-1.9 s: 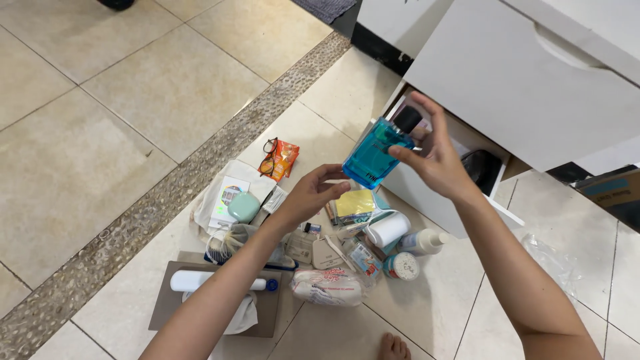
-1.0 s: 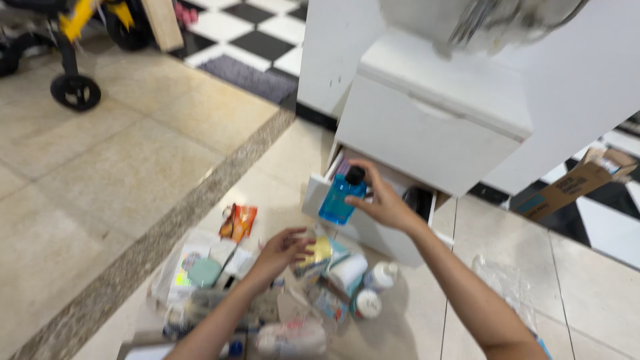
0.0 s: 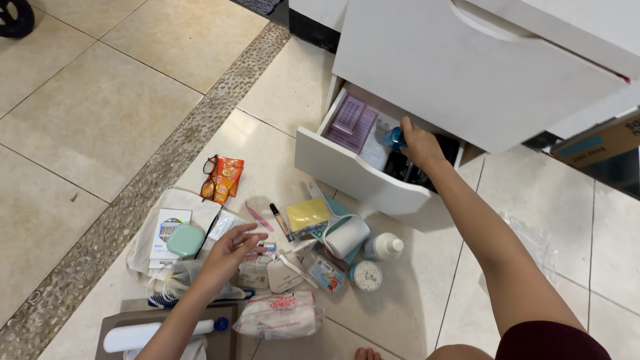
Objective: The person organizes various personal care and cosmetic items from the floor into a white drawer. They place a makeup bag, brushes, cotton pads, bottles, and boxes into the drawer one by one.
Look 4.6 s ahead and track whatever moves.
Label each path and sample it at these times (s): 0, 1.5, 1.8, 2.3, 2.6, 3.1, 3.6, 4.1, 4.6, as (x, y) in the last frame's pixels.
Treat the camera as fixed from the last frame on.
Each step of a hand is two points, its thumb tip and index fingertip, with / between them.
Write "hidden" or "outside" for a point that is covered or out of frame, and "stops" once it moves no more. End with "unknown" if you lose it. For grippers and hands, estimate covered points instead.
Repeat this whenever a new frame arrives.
blue bottle with black cap: (395, 139) (386, 117) stops
white lint roller: (343, 232) (343, 232) (343, 232) (343, 236) (341, 224) (302, 253) (381, 100) (398, 66) (348, 141)
left hand: (255, 237)/(258, 226) (236, 235)/(238, 227) (224, 249)/(225, 236) (197, 266)/(199, 249) (213, 267)/(214, 250) (248, 262)/(250, 216) (353, 156)/(353, 137) (419, 130)/(411, 124) (335, 132)/(326, 120)
right hand: (402, 150)/(404, 129) (377, 162)/(374, 149) (327, 208)/(324, 193) (331, 244)/(341, 199) (336, 235)/(342, 194) (319, 268)/(303, 217) (461, 88)/(393, 94) (413, 102)/(407, 90) (361, 163)/(358, 157)

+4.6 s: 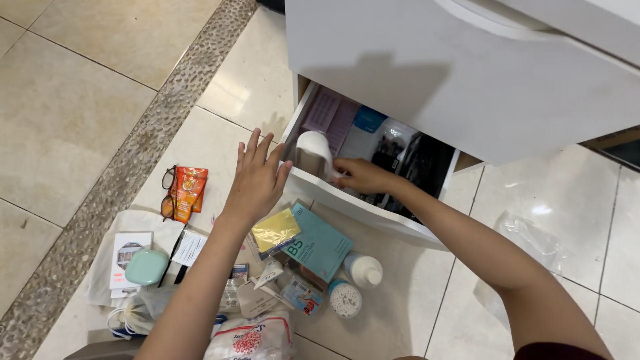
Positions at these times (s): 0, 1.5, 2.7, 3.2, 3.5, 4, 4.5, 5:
white lint roller: (316, 158) (302, 153) (323, 138) (315, 158) (320, 161) (325, 163) (325, 164) (317, 160)
left hand: (290, 164)/(281, 144) (295, 164)/(283, 142) (305, 160)/(302, 115) (296, 154)/(301, 151) (306, 152)/(302, 156) (307, 152)/(305, 154) (305, 151)/(305, 161) (303, 148)/(310, 139)
right hand: (334, 182)/(332, 171) (296, 166)/(301, 140) (348, 154)/(353, 147) (328, 171)/(326, 161) (328, 171)/(326, 154) (339, 182)/(337, 168) (353, 195)/(354, 184) (349, 181)/(348, 164)

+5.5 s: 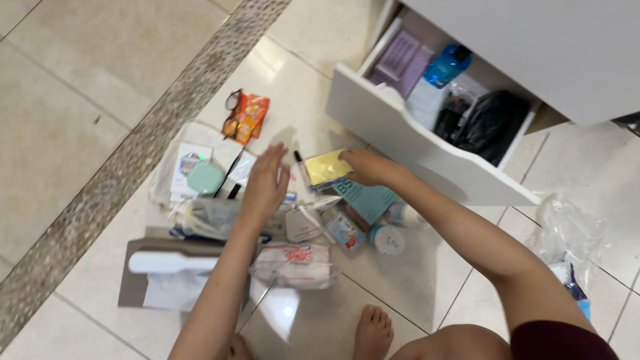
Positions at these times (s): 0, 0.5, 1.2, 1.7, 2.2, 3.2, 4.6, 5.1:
zip bag with yellow sheets: (327, 168) (326, 159) (303, 139) (343, 151) (470, 110) (419, 112) (429, 108) (429, 108)
teal B5 sheet mask box: (367, 198) (367, 198) (367, 198) (367, 198) (367, 198) (367, 198) (355, 186) (343, 179)
left hand: (287, 165)/(286, 149) (265, 219)/(262, 204) (285, 170)/(289, 157) (319, 177)/(319, 160) (386, 162)/(382, 121) (380, 145)/(398, 87) (315, 185)/(318, 193) (304, 176)/(307, 176)
right hand: (345, 177)/(335, 156) (336, 169)/(339, 151) (327, 164)/(320, 155) (359, 159)/(351, 143) (483, 111)/(484, 107) (431, 114)/(427, 112) (349, 193)/(372, 156) (349, 169)/(355, 151)

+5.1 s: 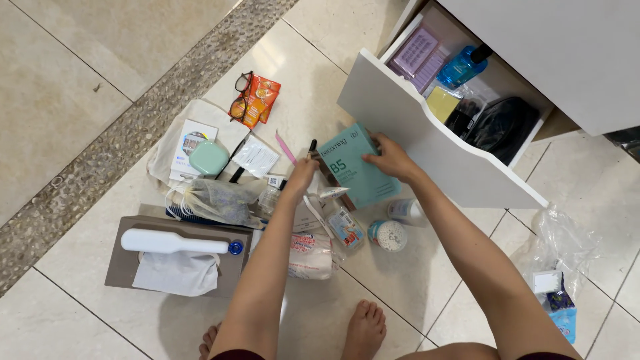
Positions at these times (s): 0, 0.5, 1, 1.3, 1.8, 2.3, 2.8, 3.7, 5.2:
teal B5 sheet mask box: (357, 166) (377, 105) (474, 107) (496, 120) (491, 113) (492, 113) (498, 105) (600, 155) (538, 109)
black makeup pouch: (502, 128) (502, 128) (502, 128) (502, 128) (502, 128) (502, 128) (502, 128) (525, 138) (518, 118)
left hand: (315, 161)/(317, 162) (329, 128)/(327, 105) (444, 91)/(423, 86) (486, 106)/(467, 103) (456, 118)/(451, 113) (502, 125)/(477, 126) (467, 134)/(457, 131) (484, 149)/(479, 148) (476, 128)/(469, 125)
right hand: (364, 156)/(371, 139) (419, 123)/(427, 88) (522, 111)/(501, 106) (532, 118)/(507, 129) (527, 121)/(534, 112) (487, 137)/(521, 112) (517, 126)/(527, 108) outside (539, 150)/(538, 136)

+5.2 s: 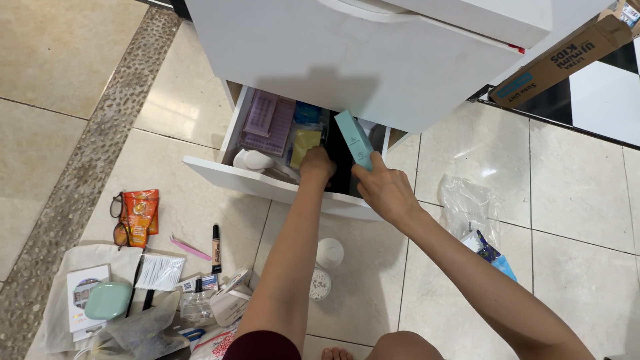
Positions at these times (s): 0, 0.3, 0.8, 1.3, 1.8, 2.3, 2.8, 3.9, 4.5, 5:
teal B5 sheet mask box: (355, 142) (348, 143) (336, 141) (338, 144) (345, 146) (380, 156) (387, 173) (371, 156) (378, 154) (386, 144)
black makeup pouch: (340, 158) (332, 160) (325, 167) (324, 165) (323, 158) (325, 154) (327, 151) (332, 151) (357, 154) (355, 144)
left hand: (329, 165)/(323, 162) (328, 167)/(320, 160) (321, 168)/(314, 159) (323, 168)/(312, 159) (323, 170)/(312, 161) (323, 170)/(319, 169) (323, 172)/(315, 162) (330, 169)/(325, 162) (352, 161)/(341, 152) (279, 164)/(284, 155)
right hand: (365, 184)/(359, 172) (355, 184)/(348, 174) (344, 187)/(337, 173) (349, 191)/(335, 170) (350, 190)/(338, 167) (397, 192)/(375, 159) (377, 144)/(377, 138) (362, 170)/(364, 162) (372, 177)/(372, 155) (324, 169)/(317, 157)

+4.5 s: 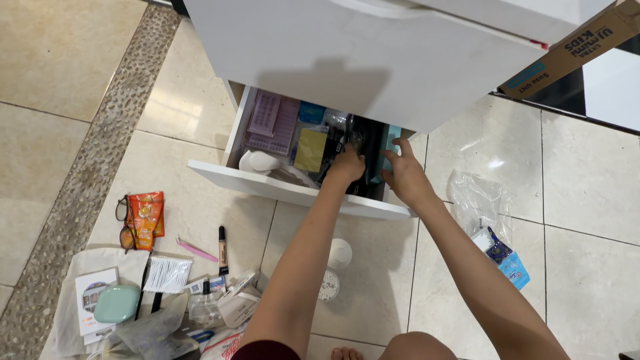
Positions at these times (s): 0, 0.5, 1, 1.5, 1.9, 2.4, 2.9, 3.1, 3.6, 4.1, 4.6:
white sunblock tube: hidden hidden (249, 280) (240, 280) (237, 270) (201, 279) (200, 275) (206, 276) (510, 210) (507, 239) (500, 219)
left hand: (361, 157)/(349, 149) (291, 163)/(295, 154) (148, 298)/(154, 284) (171, 326)/(174, 313) (202, 305)/(199, 292) (223, 306)/(222, 288) (226, 302)/(222, 279) (233, 301)/(229, 276) (283, 261)/(272, 237) (450, 254)/(456, 241) (450, 250)/(454, 240)
right hand: (385, 173)/(384, 151) (337, 167)/(330, 155) (229, 264)/(228, 254) (244, 287)/(236, 270) (237, 255)/(244, 250) (208, 238)/(215, 239) (212, 256)/(215, 249) (220, 258)/(223, 249) (492, 221)/(475, 205) (496, 247)/(520, 230) (488, 234)/(512, 219)

